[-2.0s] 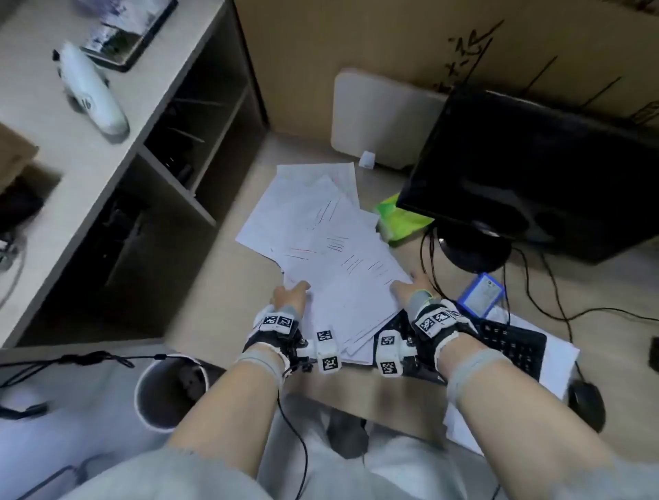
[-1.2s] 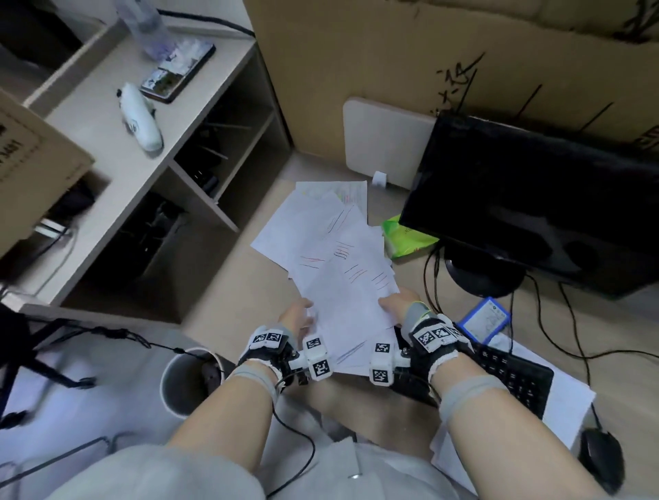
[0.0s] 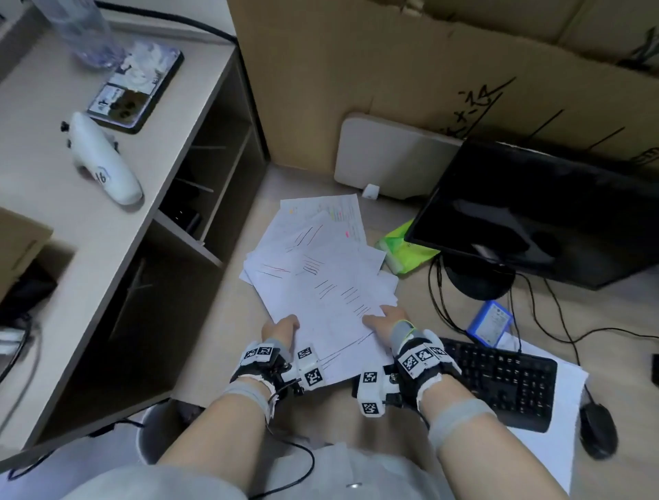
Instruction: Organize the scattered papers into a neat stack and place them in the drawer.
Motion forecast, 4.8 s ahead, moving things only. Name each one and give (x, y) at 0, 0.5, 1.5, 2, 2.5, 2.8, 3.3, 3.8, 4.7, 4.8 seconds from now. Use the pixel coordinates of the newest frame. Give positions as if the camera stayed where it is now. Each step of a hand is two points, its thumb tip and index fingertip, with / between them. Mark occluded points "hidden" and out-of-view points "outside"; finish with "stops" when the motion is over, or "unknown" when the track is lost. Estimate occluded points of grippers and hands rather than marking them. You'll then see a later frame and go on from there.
stack of white papers with pen marks: (321, 289) (308, 294) (288, 267) (315, 255) (328, 247) (328, 242) (317, 228) (282, 197) (281, 226) (283, 195)
left hand: (298, 326)/(283, 327) (294, 347)/(292, 352) (280, 291)/(278, 300) (291, 293)/(290, 297) (290, 277)/(292, 277) (302, 256)/(296, 257) (296, 279)/(290, 272) (252, 246)/(247, 238) (238, 223)/(234, 214) (244, 199)/(235, 188)
right hand: (368, 318)/(382, 309) (359, 310)/(363, 296) (335, 264)/(340, 269) (357, 283)/(359, 274) (358, 263)/(375, 260) (350, 257)/(360, 255) (359, 270)/(353, 255) (332, 242)/(339, 235) (309, 233)/(314, 227) (310, 203)/(311, 197)

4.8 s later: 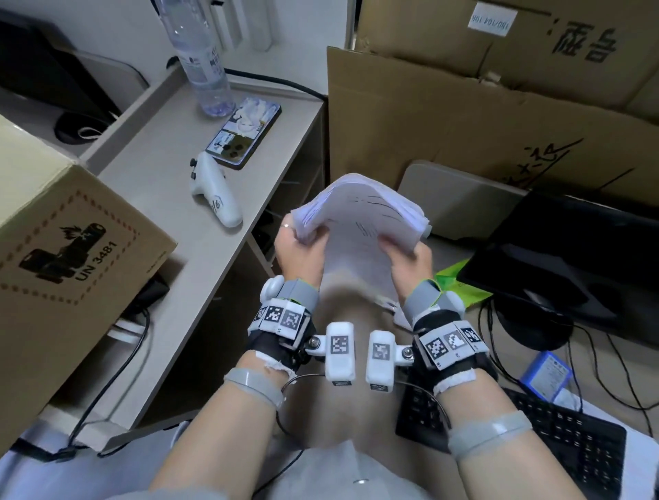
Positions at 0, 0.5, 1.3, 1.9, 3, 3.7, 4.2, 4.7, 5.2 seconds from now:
stack of white papers with pen marks: (358, 229) (351, 264) (464, 288) (618, 408) outside (602, 460) (630, 425) (616, 391) (596, 406)
blank white paper sheets: (630, 443) (630, 443) (630, 443) (630, 443) outside (572, 487) outside (643, 369) (556, 369)
left hand: (325, 230)/(317, 220) (324, 280)/(325, 268) (429, 295)/(423, 292) (596, 415)/(578, 395) (642, 446)/(623, 441) (593, 476)/(559, 461) (619, 428)/(585, 416) (589, 394)/(594, 410) (555, 392)/(562, 410)
right hand: (381, 238)/(381, 232) (363, 282)/(365, 274) (497, 302)/(494, 302) (626, 448)/(617, 434) outside outside outside outside (639, 427)/(637, 419)

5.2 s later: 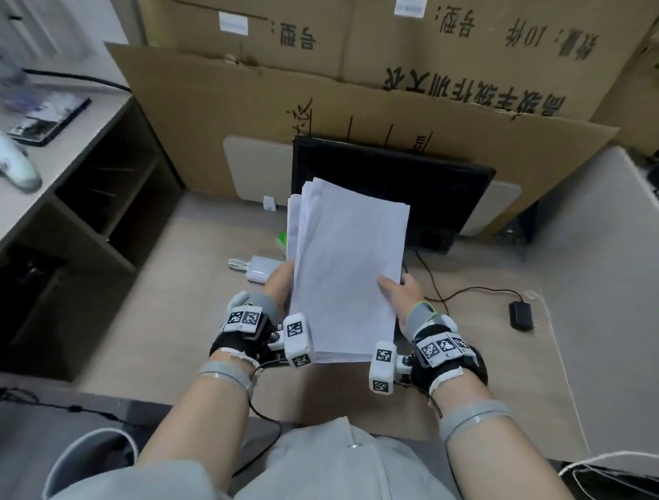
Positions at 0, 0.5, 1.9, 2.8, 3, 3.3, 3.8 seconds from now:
stack of white papers with pen marks: (345, 270) (325, 245) (160, 204) (183, 240) (190, 254) (194, 250) (185, 242)
left hand: (311, 263)/(316, 274) (288, 258)/(287, 253) (122, 224)/(124, 218) (149, 222)/(153, 212) (154, 229)/(164, 205) (156, 226)/(171, 204) (155, 214)/(163, 198)
right hand: (377, 279)/(382, 278) (356, 260)/(353, 249) (193, 228)/(193, 213) (206, 260)/(211, 253) (220, 267)/(229, 265) (226, 268)/(232, 262) (216, 240)/(218, 229)

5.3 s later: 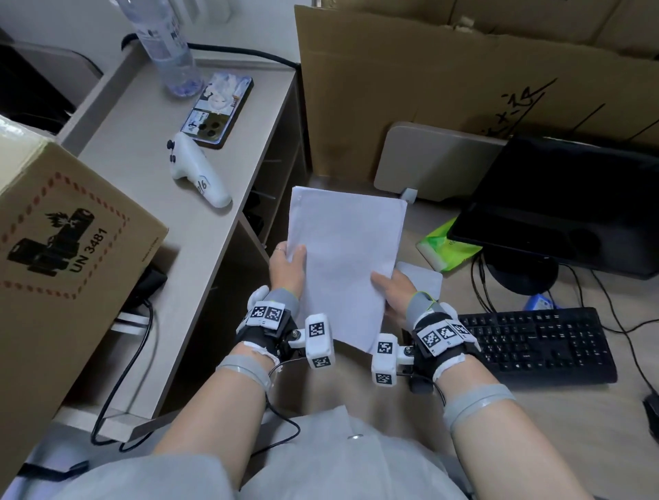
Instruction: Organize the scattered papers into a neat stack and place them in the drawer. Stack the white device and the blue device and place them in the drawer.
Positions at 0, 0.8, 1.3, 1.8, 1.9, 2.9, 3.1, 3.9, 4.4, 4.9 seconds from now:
stack of white papers with pen marks: (343, 263) (351, 229) (303, 207) (298, 202) (291, 209) (283, 210) stops
white power bank: (422, 280) (422, 280) (422, 280) (422, 280) (422, 280) (422, 280) (422, 280) (383, 292) (407, 314) (470, 371)
black keyboard: (510, 348) (510, 348) (510, 348) (510, 348) (510, 348) (510, 348) (510, 348) (510, 348) (510, 350) (491, 341)
left hand: (300, 247)/(301, 246) (288, 264)/(294, 269) (274, 263)/(278, 265) (278, 263)/(281, 264) (277, 263)/(281, 264) (303, 261)/(303, 258) (350, 266)/(351, 264) (384, 283)/(377, 289) (411, 291)/(401, 305) (479, 348)/(450, 360)
right hand: (370, 277)/(365, 271) (385, 249)/(382, 248) (325, 218)/(322, 216) (298, 214)/(299, 213) (290, 217)/(287, 215) (337, 241)/(334, 225) (391, 259)/(391, 249) (386, 317)/(385, 284) (445, 318)/(447, 315) (544, 363)/(536, 378)

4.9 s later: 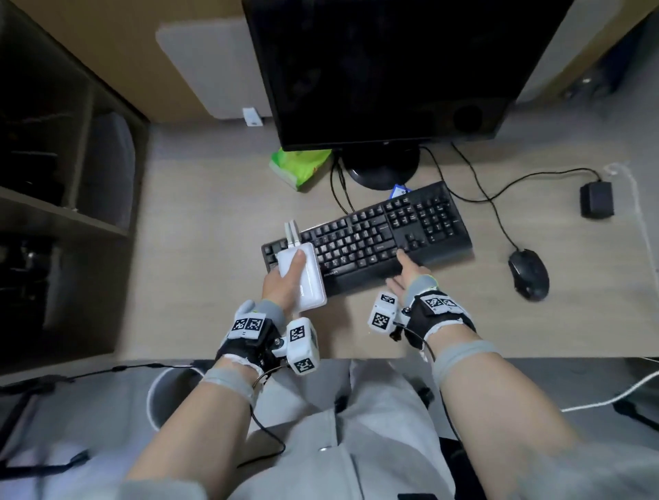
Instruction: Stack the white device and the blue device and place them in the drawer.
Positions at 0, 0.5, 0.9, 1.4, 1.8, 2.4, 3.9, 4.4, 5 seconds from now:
white power bank: (303, 276) (313, 273) (313, 272) (323, 240) (312, 247) (275, 237) (290, 236) (327, 250) (290, 256)
blue battery pack with cable: (399, 191) (399, 191) (399, 191) (397, 209) (398, 210) (356, 195) (267, 207) (286, 217) (265, 217)
black keyboard: (368, 245) (387, 286) (382, 277) (377, 288) stops
left hand: (300, 251)/(295, 272) (317, 246)/(310, 265) (316, 244)/(301, 259) (317, 219)/(310, 240) (303, 230)/(300, 257) (264, 219)/(267, 233) (279, 193)/(280, 210) (311, 198)/(304, 218) (277, 211)/(276, 219)
right hand: (393, 250)/(400, 267) (404, 306)/(405, 320) (405, 284)/(405, 288) (399, 217)/(409, 222) (377, 212)/(410, 212) (340, 209)/(357, 187) (359, 196)/(349, 208) (371, 180)/(363, 197) (326, 195)/(325, 207)

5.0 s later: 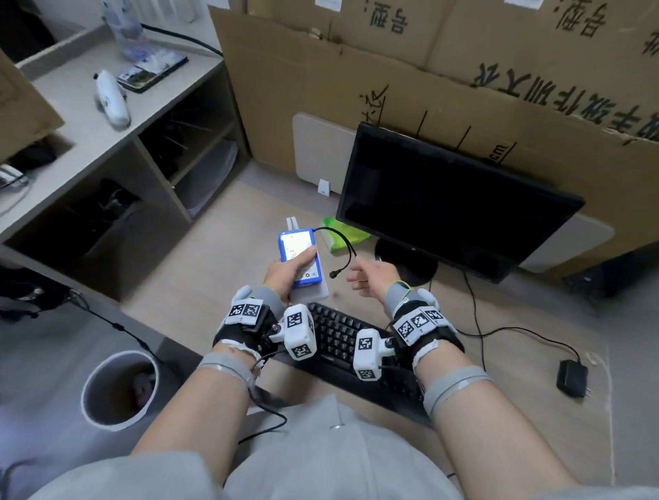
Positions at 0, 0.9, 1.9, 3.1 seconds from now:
white power bank: (310, 288) (202, 280) (192, 257) (155, 251)
blue battery pack with cable: (301, 257) (217, 264) (182, 240) (150, 232)
left hand: (319, 252)/(312, 260) (229, 262)/(233, 249) (176, 238)/(182, 249) (149, 232)/(135, 236)
right hand: (357, 259)/(351, 268) (223, 217)/(220, 209) (203, 216)/(220, 216) (198, 218)/(195, 215)

